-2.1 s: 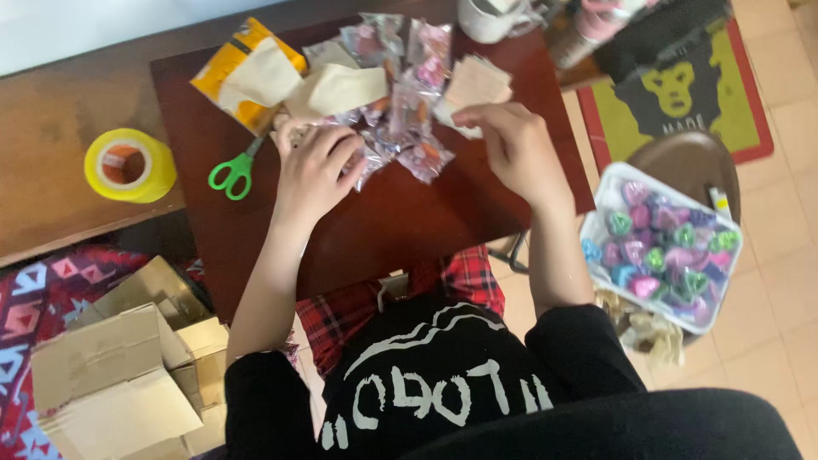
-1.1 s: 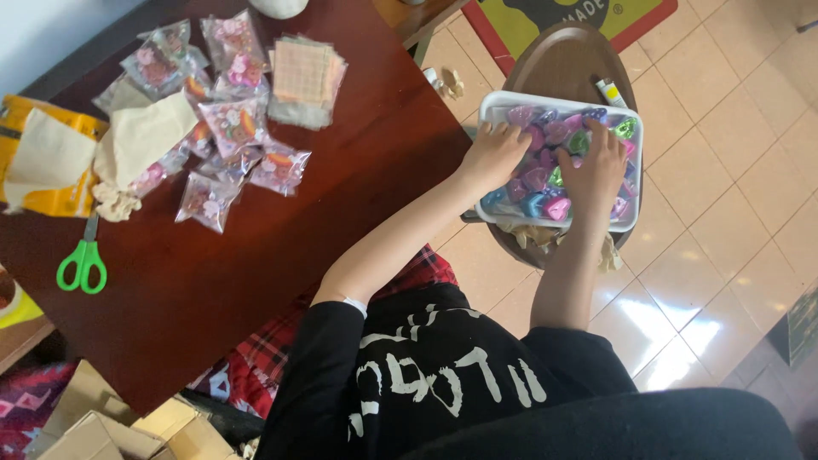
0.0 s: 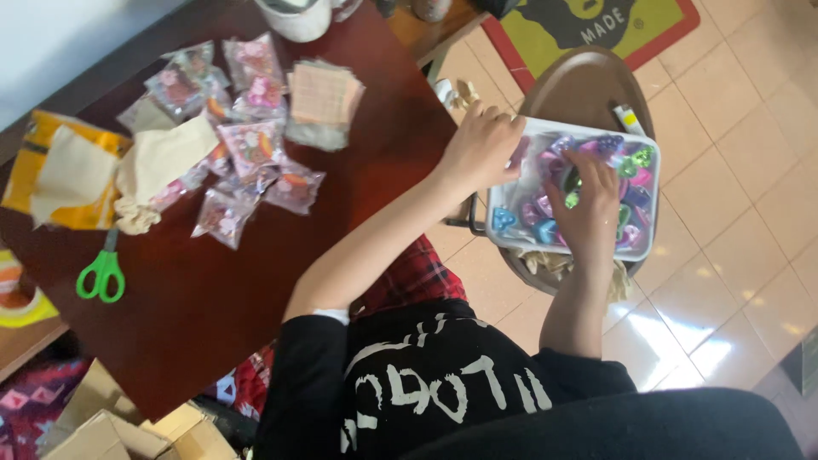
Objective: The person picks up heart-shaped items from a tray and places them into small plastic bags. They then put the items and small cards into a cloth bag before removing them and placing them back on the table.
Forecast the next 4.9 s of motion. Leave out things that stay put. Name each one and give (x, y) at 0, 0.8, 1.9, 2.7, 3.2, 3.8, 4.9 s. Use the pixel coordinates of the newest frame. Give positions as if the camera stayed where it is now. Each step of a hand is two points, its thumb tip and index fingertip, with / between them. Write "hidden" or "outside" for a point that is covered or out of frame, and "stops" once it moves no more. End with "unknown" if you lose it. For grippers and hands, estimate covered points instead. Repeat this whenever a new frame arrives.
teal-green heart-shaped item: hidden (338, 237) (282, 127) (333, 158) (323, 165) (333, 225) (300, 232)
purple and blue heart-shaped item: hidden (358, 224) (358, 224) (358, 224) (358, 224) (358, 224) (332, 161)
purple heart-shaped item: hidden (394, 227) (378, 242) stops
green heart-shaped item: (571, 192) (409, 233) (409, 241) stops
cream cloth-like tissue: (166, 156) (166, 156) (358, 119) (373, 145) (377, 163) (387, 132) (365, 154)
left hand: (511, 163)/(507, 133) (374, 242)/(361, 201) (324, 133)/(290, 105) (374, 167)/(346, 136) (375, 177)/(349, 132) (356, 229)/(357, 193) (353, 170)/(338, 137)
right hand: (548, 187)/(567, 154) (409, 246)/(385, 205) (389, 101)/(384, 87) (366, 136)/(347, 122) (365, 132)/(354, 142) (400, 103)/(389, 103) (356, 145)/(341, 128)

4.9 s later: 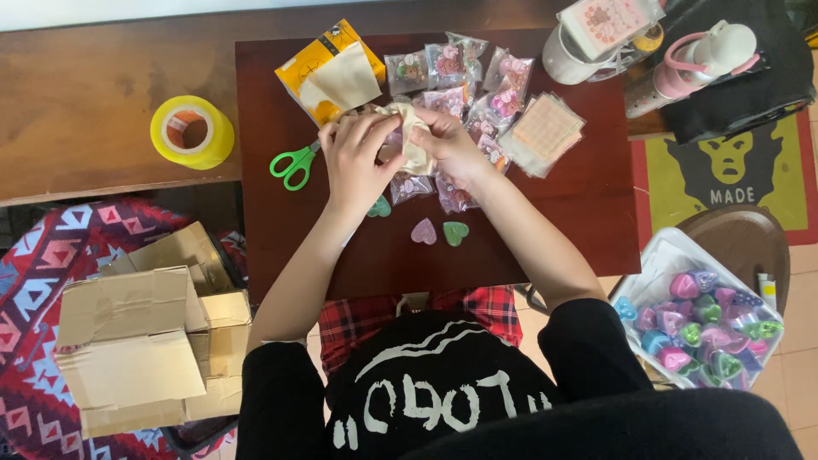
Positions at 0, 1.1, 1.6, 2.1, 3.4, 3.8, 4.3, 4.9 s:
purple and blue heart-shaped item: (391, 143) (408, 222) (399, 216) stops
purple heart-shaped item: (423, 231) (423, 231) (399, 137) (405, 144) (380, 156) (375, 188) stops
green heart-shaped item: (455, 233) (455, 233) (455, 233) (455, 233) (455, 233) (455, 233) (453, 236) (394, 135)
cream cloth-like tissue: (414, 141) (442, 109) (434, 133) (423, 136) (448, 101) (449, 103) (447, 106) (411, 129)
left hand: (404, 155)/(396, 120) (414, 254)/(434, 205) (409, 156)/(395, 116) (414, 163)/(408, 120) (384, 170)/(377, 150) (396, 204)/(379, 168) (451, 257)/(459, 228) (411, 156)/(394, 117)
right hand: (409, 131)/(395, 112) (448, 87)/(437, 76) (418, 123)/(400, 122) (418, 122)/(397, 120) (453, 91)/(432, 80) (459, 90)/(442, 82) (457, 93)/(441, 89) (415, 128)/(393, 117)

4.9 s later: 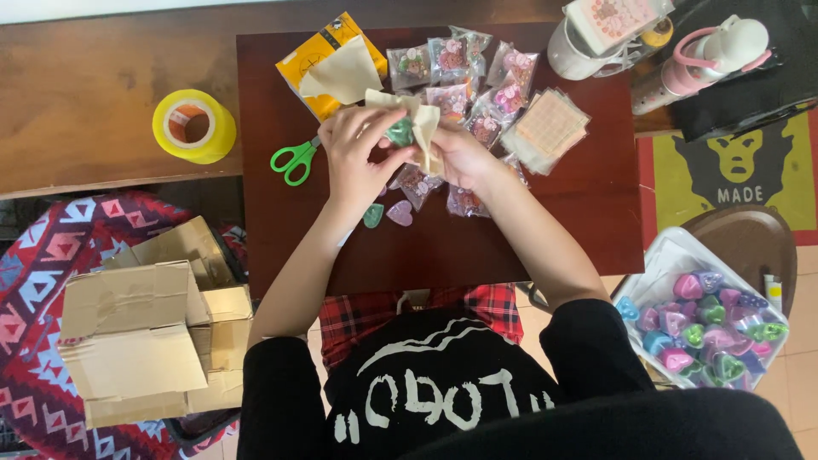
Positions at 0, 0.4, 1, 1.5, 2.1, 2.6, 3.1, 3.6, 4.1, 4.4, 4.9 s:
green heart-shaped item: (400, 132) (388, 123) (447, 235) stops
cream cloth-like tissue: (417, 125) (419, 141) (415, 117) (359, 121) (378, 119) stops
stack of small patterned plastic bags: (546, 132) (546, 132) (546, 132) (546, 132) (546, 132) (537, 138) (546, 132) (539, 126) (540, 123) (563, 110) (552, 127)
small peach checked plastic bag: (550, 125) (550, 125) (550, 125) (550, 125) (550, 125) (542, 132) (544, 128) (522, 133) (500, 156) (401, 101) (381, 118)
left hand: (417, 152)/(400, 114) (407, 145)/(383, 104) (451, 260)/(456, 211) (330, 90)/(306, 65) (340, 112)/(318, 78) (377, 134)/(369, 122) (518, 119)/(526, 84) (508, 133)/(498, 133) (480, 157)/(482, 159) (386, 112)/(373, 121) (376, 131)/(375, 118)
right hand: (422, 124)/(399, 113) (413, 132)/(405, 121) (420, 113)/(412, 94) (372, 132)/(355, 109) (425, 107)/(425, 100) (545, 131)/(560, 104) (545, 110)/(553, 94) (537, 104)/(535, 111) (524, 120)/(524, 110) (523, 117)/(525, 107) (428, 186)/(429, 172)

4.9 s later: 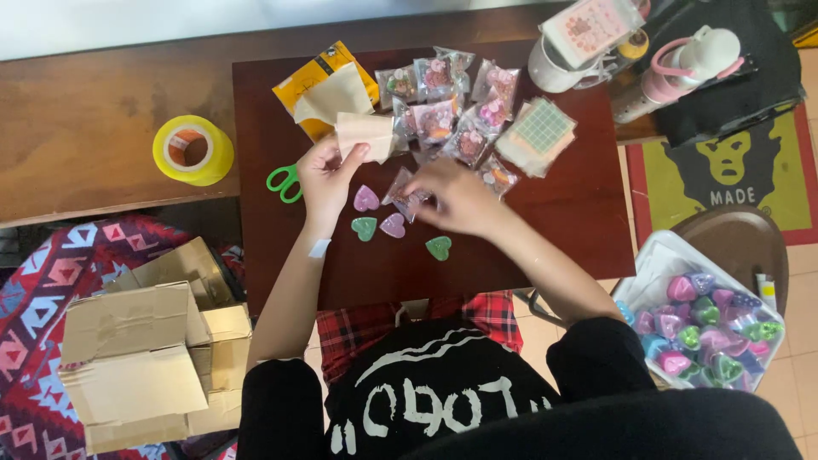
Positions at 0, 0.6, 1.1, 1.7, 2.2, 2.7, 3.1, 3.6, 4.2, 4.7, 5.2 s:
purple and blue heart-shaped item: (392, 225) (392, 225) (388, 231) (409, 181) (419, 166) (383, 124) (362, 137) (365, 136) (354, 142) (379, 126) (370, 144)
small peach checked plastic bag: (366, 135) (362, 147) (363, 153) (347, 176) (349, 177) (353, 203) (355, 206) (345, 210) (341, 202) (322, 156) (331, 140)
left hand: (362, 148)/(360, 136) (359, 147)/(358, 136) (364, 154)/(360, 141) (355, 165)/(350, 158) (351, 163)/(342, 153) (361, 187)/(362, 161) (363, 187)/(367, 157) (358, 190)/(365, 156) (346, 182)/(338, 138) (316, 144)/(306, 117) (335, 138)/(319, 113)
right hand: (414, 199)/(415, 186) (400, 239)/(383, 211) (401, 246)/(382, 222) (407, 207)/(405, 172) (422, 185)/(419, 151) (381, 136)/(375, 102) (359, 155)/(359, 120) (365, 154)/(375, 129) (359, 162)/(356, 127) (384, 143)/(382, 111) (381, 149)/(368, 130)

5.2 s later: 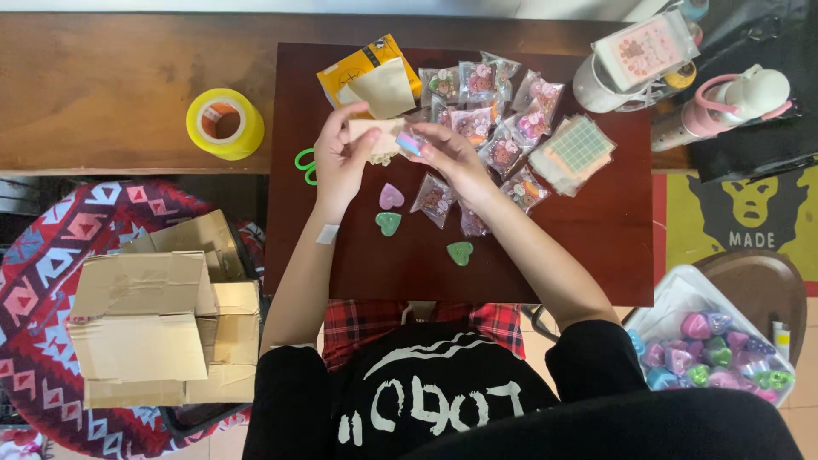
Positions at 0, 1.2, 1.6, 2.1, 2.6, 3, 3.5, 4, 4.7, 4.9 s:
purple and blue heart-shaped item: (410, 143) (411, 131) (411, 131) (428, 139) (415, 138) (421, 131) (421, 141) (408, 154) stops
small peach checked plastic bag: (377, 135) (379, 138) (379, 134) (384, 134) (386, 136) (386, 140) (397, 151) (399, 162) stops
left hand: (377, 134)/(365, 107) (386, 142)/(369, 137) (387, 145)/(380, 145) (384, 141)/(370, 136) (390, 142)/(374, 141) (398, 148)/(376, 140) (385, 146)/(375, 128) (387, 148)/(383, 134) (402, 160)/(398, 134) (410, 167)/(401, 137)
right hand: (422, 150)/(410, 129) (422, 140)/(416, 119) (426, 137)/(423, 114) (440, 137)/(421, 116) (430, 136)/(418, 123) (441, 126)/(430, 117) (437, 134)/(433, 126) (411, 165)/(426, 145) (410, 157)/(428, 138) (405, 161)/(425, 142)

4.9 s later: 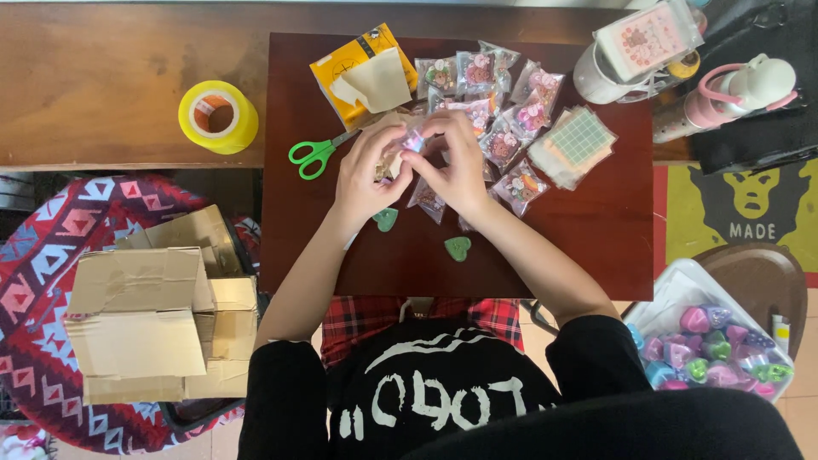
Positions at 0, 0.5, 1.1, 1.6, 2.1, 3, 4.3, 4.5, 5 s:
purple and blue heart-shaped item: (412, 141) (396, 131) (399, 132) (408, 138) (395, 129) (400, 135) (396, 156) (392, 149) (388, 148)
small peach checked plastic bag: (403, 151) (404, 157) (407, 165) (407, 166) (404, 156) (408, 160) (400, 132) (398, 129) (395, 138)
left hand: (408, 159)/(400, 128) (393, 144)/(380, 116) (393, 146)/(388, 119) (400, 152)/(393, 120) (381, 136)/(376, 109) (385, 140)/(383, 119) (383, 139)/(386, 132) (382, 141)/(386, 134) (377, 134)/(379, 127)
right hand: (404, 152)/(424, 132) (415, 141)/(421, 128) (413, 150)/(416, 141) (411, 147)/(409, 126) (416, 143)/(417, 127) (417, 143)/(422, 137) (396, 177)/(395, 149) (397, 168)/(411, 149) (400, 172)/(406, 161)

